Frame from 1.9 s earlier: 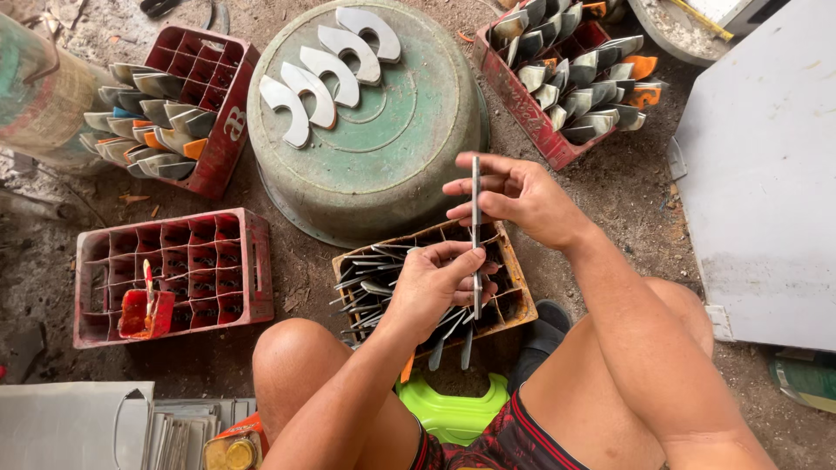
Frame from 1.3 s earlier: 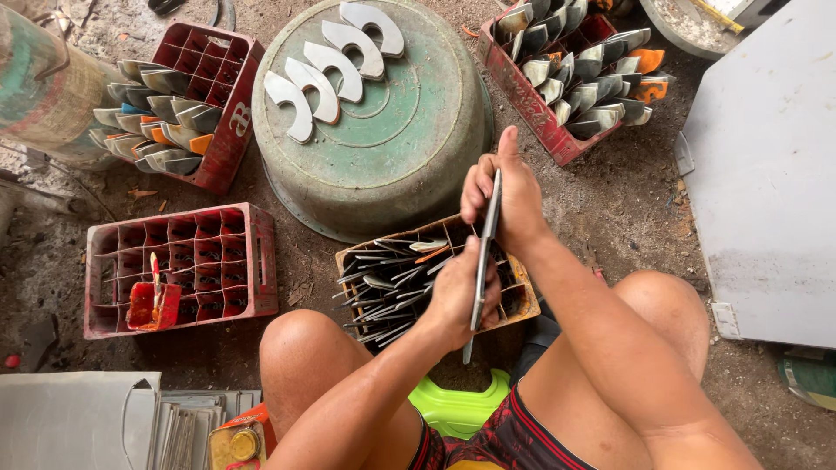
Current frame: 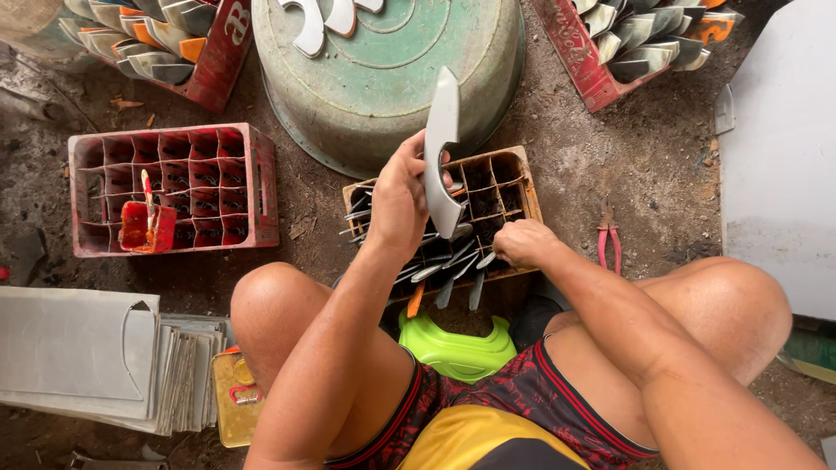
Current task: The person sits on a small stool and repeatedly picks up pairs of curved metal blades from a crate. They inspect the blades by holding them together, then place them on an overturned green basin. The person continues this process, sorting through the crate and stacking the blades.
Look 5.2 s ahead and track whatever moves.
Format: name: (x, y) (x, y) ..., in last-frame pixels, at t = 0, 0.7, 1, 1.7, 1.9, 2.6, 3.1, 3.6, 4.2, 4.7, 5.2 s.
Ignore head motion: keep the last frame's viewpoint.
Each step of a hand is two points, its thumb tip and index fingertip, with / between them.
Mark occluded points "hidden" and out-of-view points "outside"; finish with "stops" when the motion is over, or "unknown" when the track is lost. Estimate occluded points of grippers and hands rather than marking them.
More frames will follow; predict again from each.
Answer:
gray curved metal blade: (440, 154) (441, 154) (447, 159) (462, 163) (463, 161) (465, 164) (466, 167) (467, 169) (486, 193) (490, 188) (507, 202)
gray curved metal blade: (486, 260) (486, 260) (492, 233) (575, 95) (551, 96) (479, 149) (477, 153) (480, 155) (509, 175) (511, 175) (539, 189)
left hand: (420, 160)/(440, 124) (453, 158)/(451, 135) (459, 161)/(456, 136) (469, 164)/(472, 144) (469, 161)/(472, 140) (472, 166)/(469, 141) (473, 168)/(473, 144) (481, 171)/(482, 147) (500, 191)/(506, 186) (500, 195)/(501, 180) (509, 215)/(511, 195)
right hand: (503, 256)/(506, 256) (517, 217)/(523, 213) (495, 249)/(497, 231) (536, 112)/(546, 67) (510, 111)/(509, 74) (478, 138)/(466, 119) (478, 139)/(465, 124) (475, 129)/(469, 119) (497, 185)/(482, 97) (569, 116)/(484, 89) (573, 51)/(531, 127)

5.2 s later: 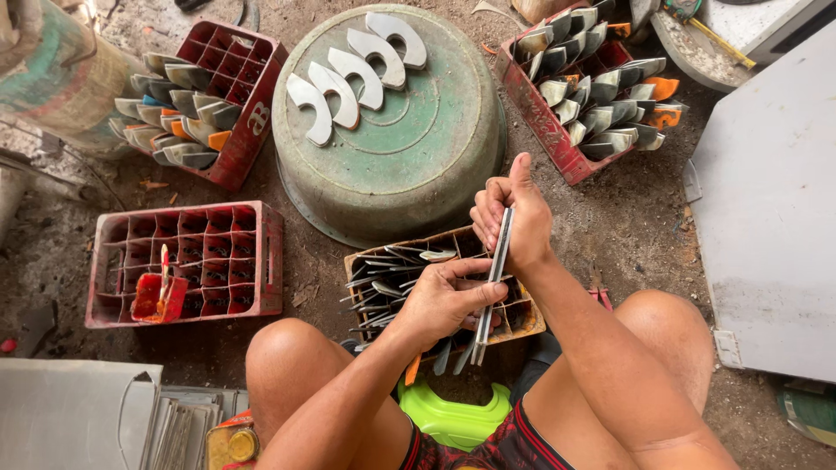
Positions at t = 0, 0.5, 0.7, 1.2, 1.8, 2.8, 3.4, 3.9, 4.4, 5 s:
gray curved metal blade: (492, 279) (487, 267) (488, 269) (467, 239) (469, 238) (480, 254) (462, 229) (467, 234) (478, 222) (409, 192)
gray curved metal blade: (498, 279) (494, 267) (493, 270) (470, 240) (476, 237) (485, 256) (466, 227) (471, 235) (481, 223) (398, 189)
left hand: (496, 291)/(498, 272) (473, 253)/(485, 299) (471, 257)/(485, 299) (425, 230)/(473, 270) (446, 222)/(469, 257) (473, 242)/(480, 282) (424, 222)/(461, 240) (431, 224)/(468, 264) (459, 224)/(460, 244) (364, 242)/(350, 247)
right hand: (534, 156)/(507, 215) (548, 145)/(504, 197) (547, 145)/(507, 200) (541, 138)/(479, 191) (550, 140)/(485, 194) (528, 138)/(497, 199) (541, 121)/(499, 171) (525, 120)/(511, 182) (516, 120)/(505, 168) (389, 193)/(396, 177)

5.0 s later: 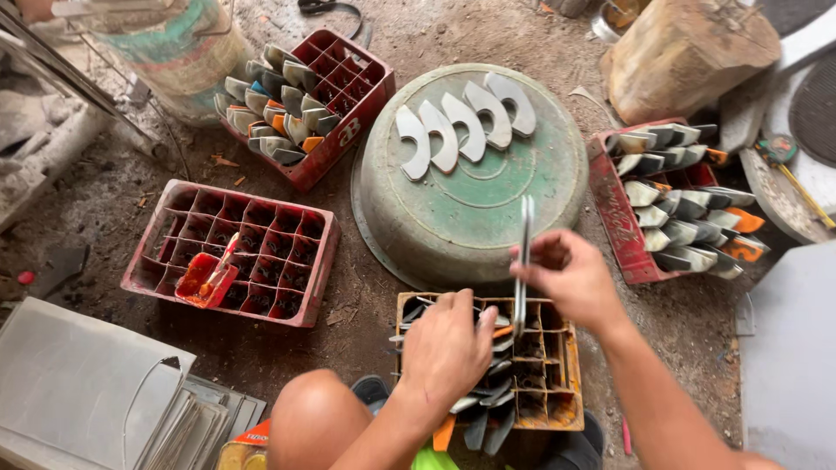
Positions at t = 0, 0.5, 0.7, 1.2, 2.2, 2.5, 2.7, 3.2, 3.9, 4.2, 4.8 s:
gray curved metal blade: (522, 264) (454, 109) (451, 109) (450, 108) (479, 140) stops
gray curved metal blade: (528, 264) (452, 111) (450, 110) (450, 109) hidden hidden hidden hidden hidden hidden hidden
left hand: (491, 312)/(466, 308) (467, 361)/(433, 344) (453, 355)/(444, 348) (467, 356)/(452, 345) (460, 350)/(441, 329) (487, 333)/(487, 321) (524, 347)/(526, 335) (581, 392)/(595, 374) (508, 357)/(511, 345) (505, 347)/(493, 332) (492, 364)/(494, 354)
right hand: (519, 266)/(527, 251) (461, 117)/(469, 105) stops

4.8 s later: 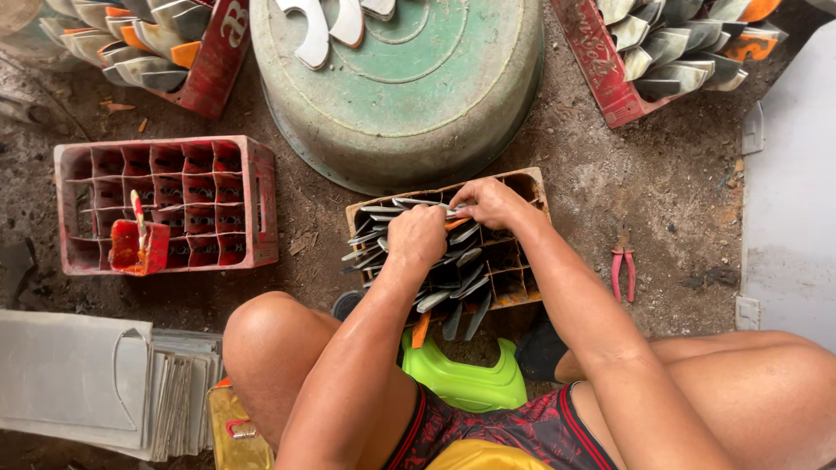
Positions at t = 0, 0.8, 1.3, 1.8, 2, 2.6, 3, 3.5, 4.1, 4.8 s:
orange chipped curved blade: (456, 223) (456, 217) (454, 207) (492, 164) (530, 128) (577, 189) (529, 164) (516, 146) (552, 169) (561, 171)
plain gray curved blade: hidden hidden hidden hidden (507, 142) (555, 196) (583, 186) (615, 176) (594, 170) (586, 180)
left hand: (436, 234)/(437, 223) (440, 182)/(443, 180) (446, 183)/(439, 182) (460, 138)/(443, 141) (518, 204)/(496, 166) (523, 261)/(537, 213) (491, 222)/(502, 187) (516, 239)/(526, 191) (555, 254)/(554, 206) (558, 263)/(565, 208)
right hand: (458, 217)/(453, 207) (471, 219)/(465, 201) (471, 208)/(457, 198) (506, 161)/(504, 149) (543, 137)/(534, 126) (606, 249)/(582, 159) (554, 210)/(574, 152) (650, 135)/(650, 85) (613, 149)/(594, 95) (606, 154)/(577, 111)

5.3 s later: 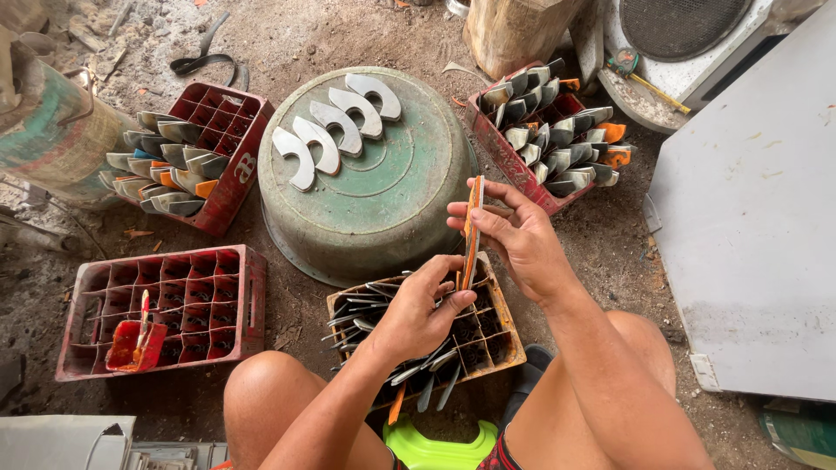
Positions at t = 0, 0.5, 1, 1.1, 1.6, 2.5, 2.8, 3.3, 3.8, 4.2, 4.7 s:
orange chipped curved blade: (470, 238) (467, 237) (472, 254) (474, 255) (477, 263) (469, 276) (471, 258) (481, 252) (470, 256) (460, 279) (463, 274)
plain gray curved blade: (477, 235) (462, 232) (466, 254) (469, 255) (473, 263) (464, 272) (461, 250) (466, 245) (463, 253) (457, 279) (458, 275)
left hand: (475, 292)/(473, 264) (441, 256)/(455, 250) (463, 273)/(473, 264) (469, 276)/(476, 268) (478, 282)/(484, 274) (470, 285)/(473, 282) (455, 276)/(452, 262) (462, 282)/(460, 261) (477, 283)/(472, 274) (466, 272)/(471, 271) (467, 286)/(474, 276)
right hand: (478, 211)/(472, 183) (480, 197)/(488, 174) (465, 256)/(473, 168) (467, 258)/(475, 170) (475, 258)/(475, 183) (467, 267)/(467, 203) (477, 239)/(460, 197) (490, 235)/(469, 205) (469, 224)/(461, 209) (455, 246)/(451, 209) (458, 267)/(458, 207)

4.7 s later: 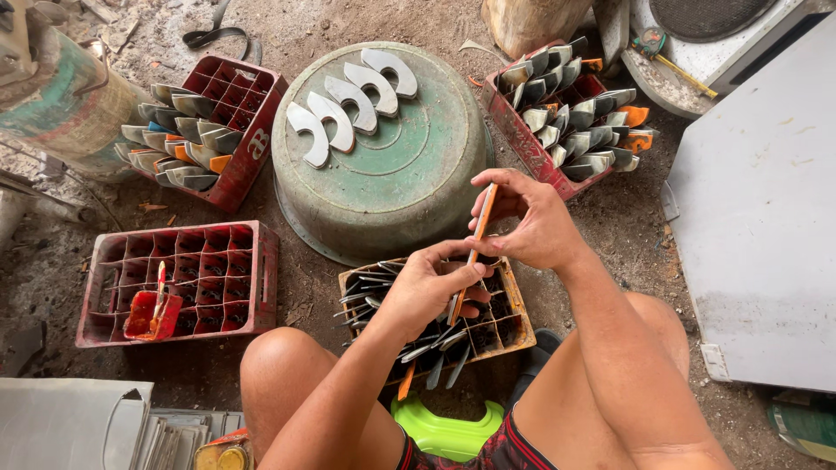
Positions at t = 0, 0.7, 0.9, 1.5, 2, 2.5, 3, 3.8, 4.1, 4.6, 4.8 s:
orange chipped curved blade: (474, 253) (479, 249) (457, 245) (363, 213) (343, 206) (390, 209) (451, 211) (451, 229) (449, 231) (445, 240) (448, 248)
plain gray curved blade: (469, 253) (474, 244) (452, 245) (357, 212) (370, 210) (383, 208) (439, 209) (443, 227) (444, 231) (439, 240) (444, 248)
pale curved metal blade: hidden hidden hidden hidden (427, 234) (485, 171) (473, 223) (457, 229) (454, 231) (451, 240) (455, 248)
left hand: (478, 265)/(485, 255) (462, 244)/(485, 258) (440, 232)/(456, 268) (342, 203)/(383, 230) (331, 206)/(384, 193) (389, 217)/(407, 201) (440, 232)/(438, 215) (446, 232)/(451, 216) (448, 238)/(453, 221) (447, 239)/(462, 241) (453, 246)/(468, 253)
right hand: (470, 246)/(472, 184) (469, 255)/(472, 177) (470, 271)/(475, 161) (457, 262)/(457, 243) (441, 240)/(442, 235) (475, 160)/(485, 140) (486, 205)/(465, 180) (460, 223)/(448, 182) (456, 222)/(446, 185) (450, 234)/(449, 183) (457, 246)/(458, 153)

